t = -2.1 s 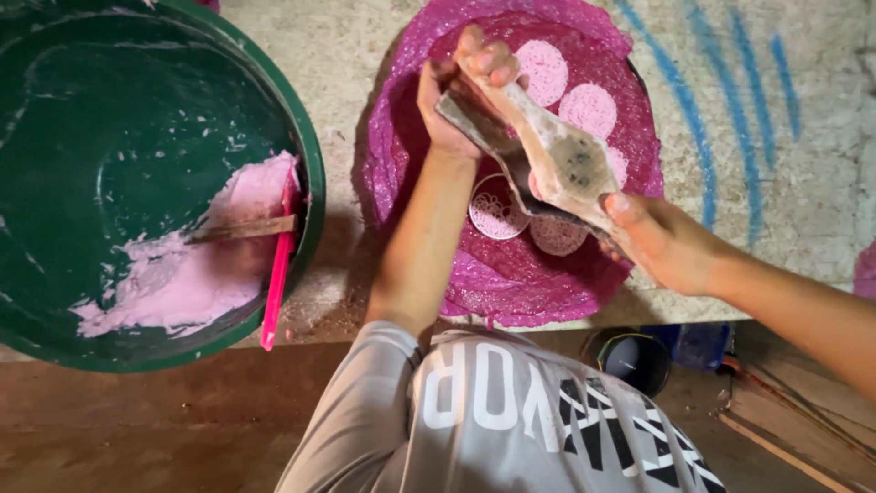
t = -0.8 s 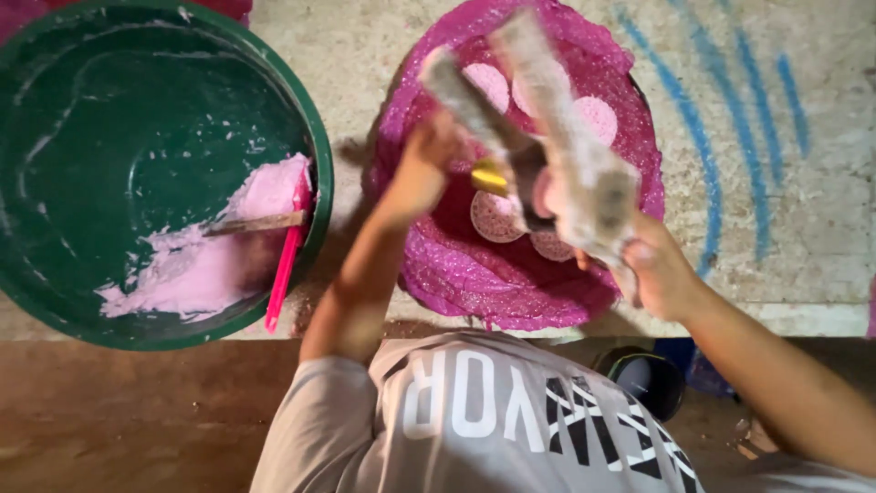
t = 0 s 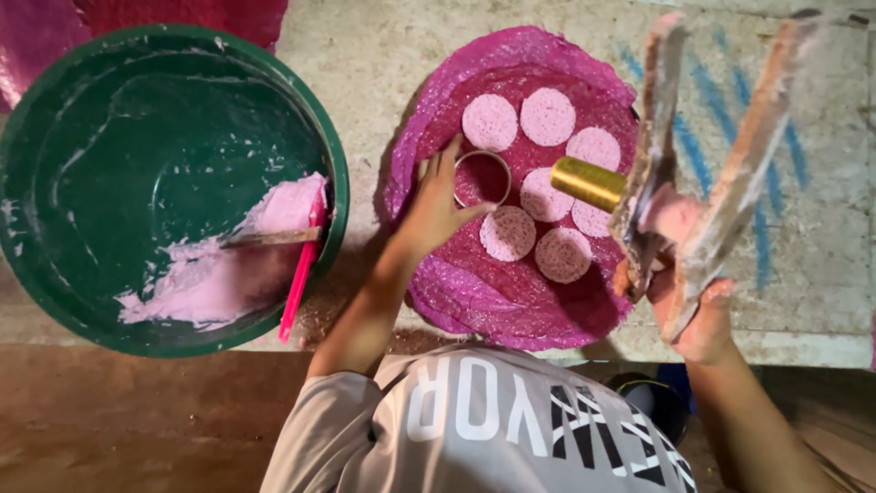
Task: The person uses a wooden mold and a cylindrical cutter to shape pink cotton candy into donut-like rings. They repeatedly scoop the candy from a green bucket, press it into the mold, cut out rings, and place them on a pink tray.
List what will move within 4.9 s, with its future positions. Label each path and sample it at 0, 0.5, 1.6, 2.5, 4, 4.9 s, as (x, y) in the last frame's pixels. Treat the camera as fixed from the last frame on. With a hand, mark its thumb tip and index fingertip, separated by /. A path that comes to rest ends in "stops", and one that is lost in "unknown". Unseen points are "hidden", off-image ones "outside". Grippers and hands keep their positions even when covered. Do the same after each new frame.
wooden dough press with brass nozzle: (671, 216) (529, 159) (487, 159) (500, 160) (467, 422) (67, 386)
white ring cutter: (480, 181) (417, 225) stops
dough-coated wooden spatula: (271, 238) (271, 238) (271, 238) (271, 238) (271, 238) (214, 233)
left hand: (490, 208)/(454, 134) (384, 74)/(427, 82) (376, 82)/(400, 96) (391, 100)/(430, 82) (468, 432)/(471, 411) (74, 432)/(97, 406)
right hand: (738, 294)/(662, 215) (583, 163)/(578, 222) (534, 164)/(550, 214) (559, 195)/(531, 204) (539, 471)/(543, 392) (114, 311)/(86, 311)

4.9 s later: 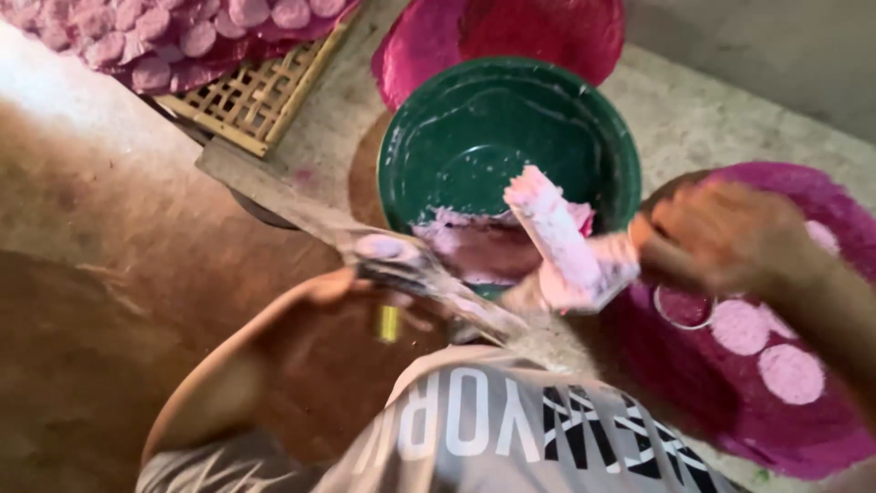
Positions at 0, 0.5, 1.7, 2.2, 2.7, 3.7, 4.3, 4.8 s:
wooden dough press with brass nozzle: (445, 281) (376, 160) (400, 161) (391, 133) (453, 216) (439, 183) (379, 116) (357, 84)
dough-coated wooden spatula: (508, 231) (486, 222) (482, 252) (555, 277) (608, 255) (593, 247) (475, 222) (474, 208)
left hand: (436, 314)/(446, 305) (397, 194)/(390, 171) (422, 188)/(405, 156) (406, 159)/(386, 116) (454, 235)/(461, 200) (448, 203)/(447, 144) (383, 132)/(353, 75) (374, 117)/(347, 73)
right hand: (639, 237)/(634, 228) (504, 229)/(502, 218) (498, 264)/(479, 245) (583, 289)/(562, 267) (513, 242)/(495, 213) (485, 218)/(485, 199) (476, 239)/(470, 208) (481, 227)/(472, 193)

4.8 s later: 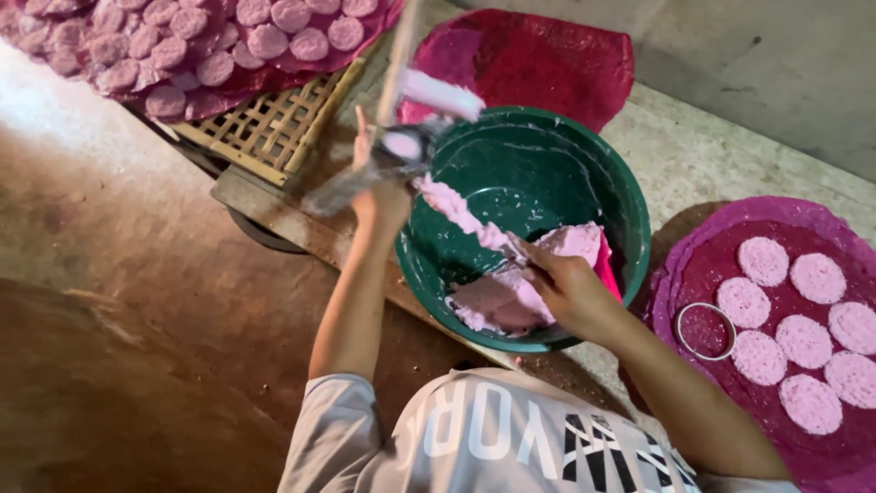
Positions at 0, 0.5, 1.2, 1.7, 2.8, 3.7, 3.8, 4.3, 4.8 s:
wooden dough press with brass nozzle: (400, 134) (667, 293) (762, 435) (800, 383) (737, 314) (729, 316) (733, 315) (834, 371) outside
dough-coated wooden spatula: (504, 245) (483, 272) stops
left hand: (416, 165)/(390, 123) (602, 350)/(624, 310) (796, 478)/(801, 417) (732, 279)/(821, 251) (657, 230)/(677, 236) (652, 230)/(674, 236) (661, 229)/(683, 234) (698, 357)/(723, 338) (698, 356)/(706, 353)
right hand: (528, 275)/(517, 240) (850, 254)/(809, 157) (836, 462)/(852, 383) outside/(802, 417) (797, 330)/(776, 345) (784, 336)/(791, 383) (781, 334)/(789, 379) outside/(830, 401) outside

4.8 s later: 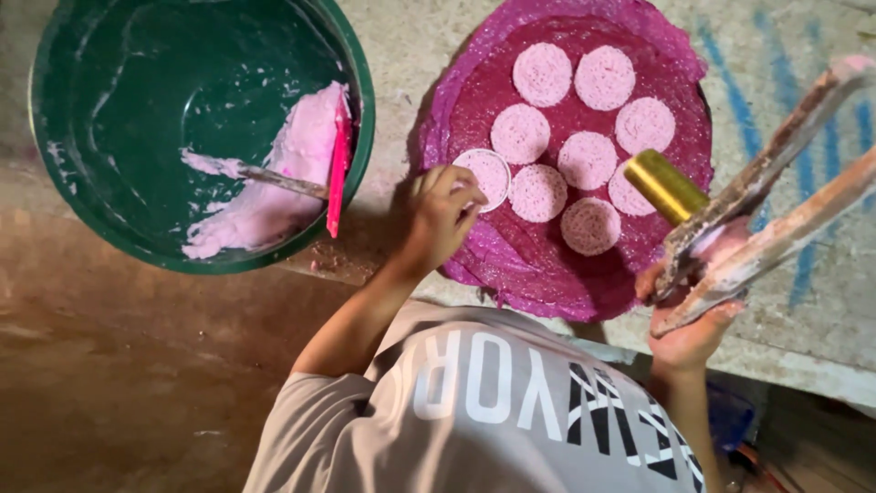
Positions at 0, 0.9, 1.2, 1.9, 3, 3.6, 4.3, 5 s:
wooden dough press with brass nozzle: (723, 246) (691, 177) outside (383, 30) stops
white ring cutter: (480, 179) (458, 205) (394, 256) (392, 229) stops
dark red mesh sheet with pink dough rounds: (578, 151) (578, 151) (578, 151) (578, 151) (712, 153) (875, 152) (851, 115) (851, 115)
left hand: (475, 209)/(480, 203) (471, 243)/(422, 171) (407, 286)/(372, 229) (454, 190)/(459, 167) (702, 104)/(732, 78) outside (474, 201)/(434, 184) (379, 280)/(369, 255)
right hand: (748, 319)/(686, 250) (715, 251)/(640, 215) (459, 50)/(467, 37) (601, 83)/(626, 47) outside outside (742, 191)/(768, 170) (619, 135)/(649, 106)

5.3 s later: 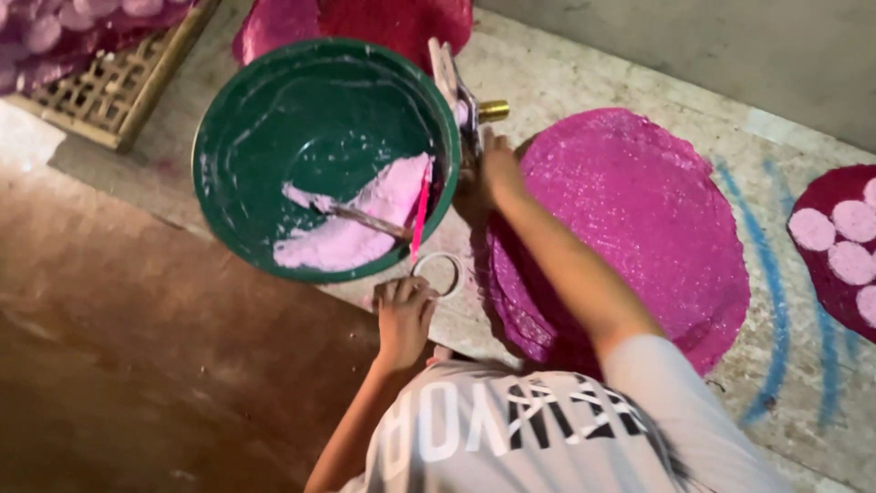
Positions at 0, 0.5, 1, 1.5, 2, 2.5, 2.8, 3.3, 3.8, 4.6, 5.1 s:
wooden dough press with brass nozzle: (463, 110) (520, 91) (607, 257) (579, 235) (588, 235) (590, 242) (599, 225) (644, 243) (719, 300) (662, 286) (644, 266)
white ring cutter: (437, 275) (509, 264) (556, 265) (556, 265) (556, 265) (556, 265) (556, 265) (560, 263) (556, 245) stops
left hand: (433, 305)/(435, 298) (482, 284)/(488, 278) (511, 181)/(546, 166) (486, 152)/(511, 169) (506, 159)/(522, 179) (505, 171)/(525, 188) (517, 149)/(546, 161) (540, 289)/(558, 274) (542, 282)/(553, 266) (664, 338)/(679, 279) (665, 334)/(709, 324)
right hand: (471, 177)/(488, 130) (534, 118)/(528, 143) (666, 271)/(633, 316) (619, 238)/(624, 287) (628, 237)/(645, 277) (634, 245)/(648, 287) (642, 233)/(649, 267) (692, 285)/(647, 282) (748, 347)/(694, 326) (666, 324)/(654, 369) (647, 321)/(637, 360)

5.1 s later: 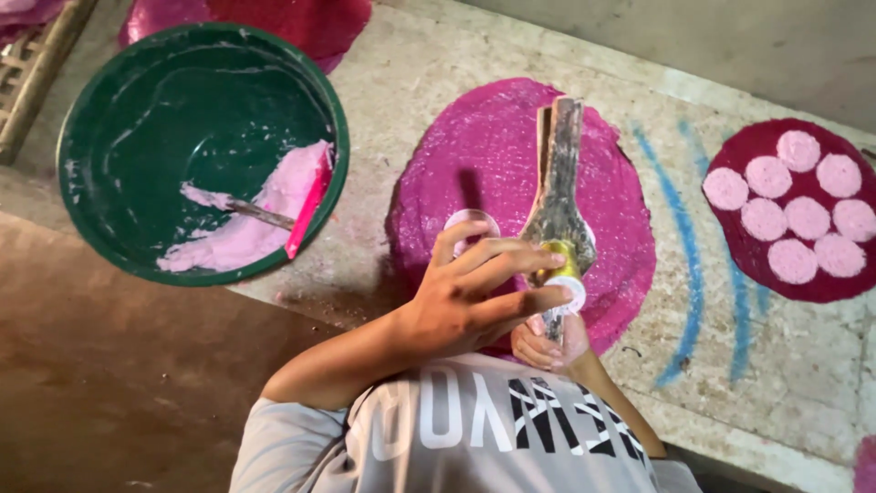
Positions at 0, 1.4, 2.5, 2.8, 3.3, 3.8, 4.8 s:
wooden dough press with brass nozzle: (558, 236) (109, 303) (199, 167) (197, 169) (200, 174) (99, 190) (52, 206)
left hand: (533, 309)/(563, 296) (93, 271)/(123, 253) (180, 213)/(198, 186) (179, 218)/(192, 203) (181, 222)/(196, 201) (98, 181)/(60, 141) (64, 200)/(3, 157)
right hand: (556, 291)/(545, 331) (130, 309)/(186, 286) (214, 124)/(178, 63) (213, 141)/(172, 172) (196, 140)/(157, 151) (276, 164)/(239, 135) (317, 145)/(338, 125)

